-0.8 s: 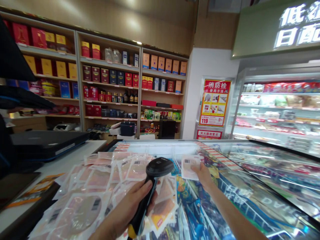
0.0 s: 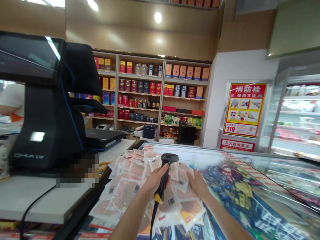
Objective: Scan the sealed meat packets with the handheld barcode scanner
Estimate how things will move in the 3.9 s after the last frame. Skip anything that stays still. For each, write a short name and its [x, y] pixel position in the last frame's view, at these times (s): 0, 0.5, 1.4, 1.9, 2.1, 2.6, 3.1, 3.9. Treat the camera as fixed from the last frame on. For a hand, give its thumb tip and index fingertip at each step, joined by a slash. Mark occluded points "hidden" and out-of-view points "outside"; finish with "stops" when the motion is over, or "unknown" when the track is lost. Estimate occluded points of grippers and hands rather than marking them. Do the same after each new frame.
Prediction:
black and yellow barcode scanner: [166, 171] [169, 176] [165, 175] [168, 183] [168, 184] [171, 181] [179, 187] [178, 185]
sealed pink meat packet: [183, 177] [182, 177] [188, 173] [183, 179] [191, 176] [209, 170] [210, 172] [250, 185]
left hand: [168, 164]/[170, 172] [169, 167]/[175, 174] [169, 173]/[173, 172] [169, 176]/[174, 182] [170, 178]/[174, 183] [174, 178]/[178, 182] [183, 190]/[185, 193] [180, 185]/[182, 186]
right hand: [188, 176]/[191, 170] [183, 178]/[188, 169] [186, 175]/[188, 173] [188, 176]/[190, 178] unknown

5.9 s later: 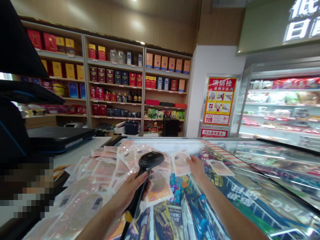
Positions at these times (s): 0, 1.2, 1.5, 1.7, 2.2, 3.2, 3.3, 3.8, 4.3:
black and yellow barcode scanner: [145, 174] [153, 175] [150, 172] [151, 172] [148, 172] [145, 171] [148, 171] [152, 175] [151, 174]
sealed pink meat packet: hidden [192, 160] [204, 161] [208, 163] [211, 164] [213, 166] stops
sealed meat packet with yellow label: [159, 186] [159, 186] [159, 186] [159, 186] [159, 186] [171, 177] [180, 167] [186, 160] [188, 160]
left hand: [149, 170]/[153, 173] [156, 174]/[157, 180] [153, 170]/[154, 178] [154, 171]/[155, 178] [152, 169]/[154, 173] [149, 167]/[151, 173] [151, 168]/[153, 175] [154, 174]/[156, 180] [155, 174]/[154, 183]

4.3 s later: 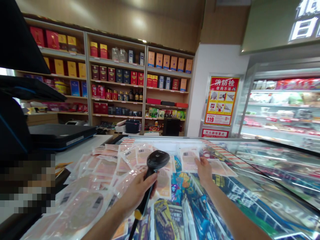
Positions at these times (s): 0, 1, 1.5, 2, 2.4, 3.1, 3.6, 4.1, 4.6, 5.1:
black and yellow barcode scanner: [153, 173] [156, 176] [158, 179] [159, 180] [152, 173] [146, 170] [142, 169] [149, 173] [152, 174] [153, 176]
sealed meat packet with yellow label: [190, 160] [194, 160] [195, 158] [194, 159] [201, 163] [214, 166] stops
sealed pink meat packet: [163, 183] [163, 183] [163, 183] [163, 183] [163, 183] [163, 183] [155, 189] [182, 166] [189, 162] [190, 161]
left hand: [157, 174]/[156, 183] [161, 182]/[160, 186] [161, 184]/[161, 188] [161, 183]/[161, 189] [157, 174]/[154, 183] [151, 169]/[150, 176] [148, 166]/[146, 173] [155, 172]/[152, 178] [156, 174]/[153, 181] [158, 175]/[155, 182]
right hand: [196, 158]/[196, 159] [198, 159]/[199, 156] [200, 158]/[200, 155] [199, 158]/[199, 154] [207, 162]/[208, 160] [195, 160]/[195, 160] [168, 177]/[171, 178] [189, 158]/[190, 159] [196, 157]/[197, 158] [197, 156]/[198, 158]

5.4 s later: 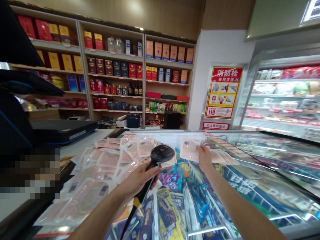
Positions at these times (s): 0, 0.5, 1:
left hand: [160, 166]/[157, 174] [159, 167]/[157, 173] [157, 163]/[156, 167]

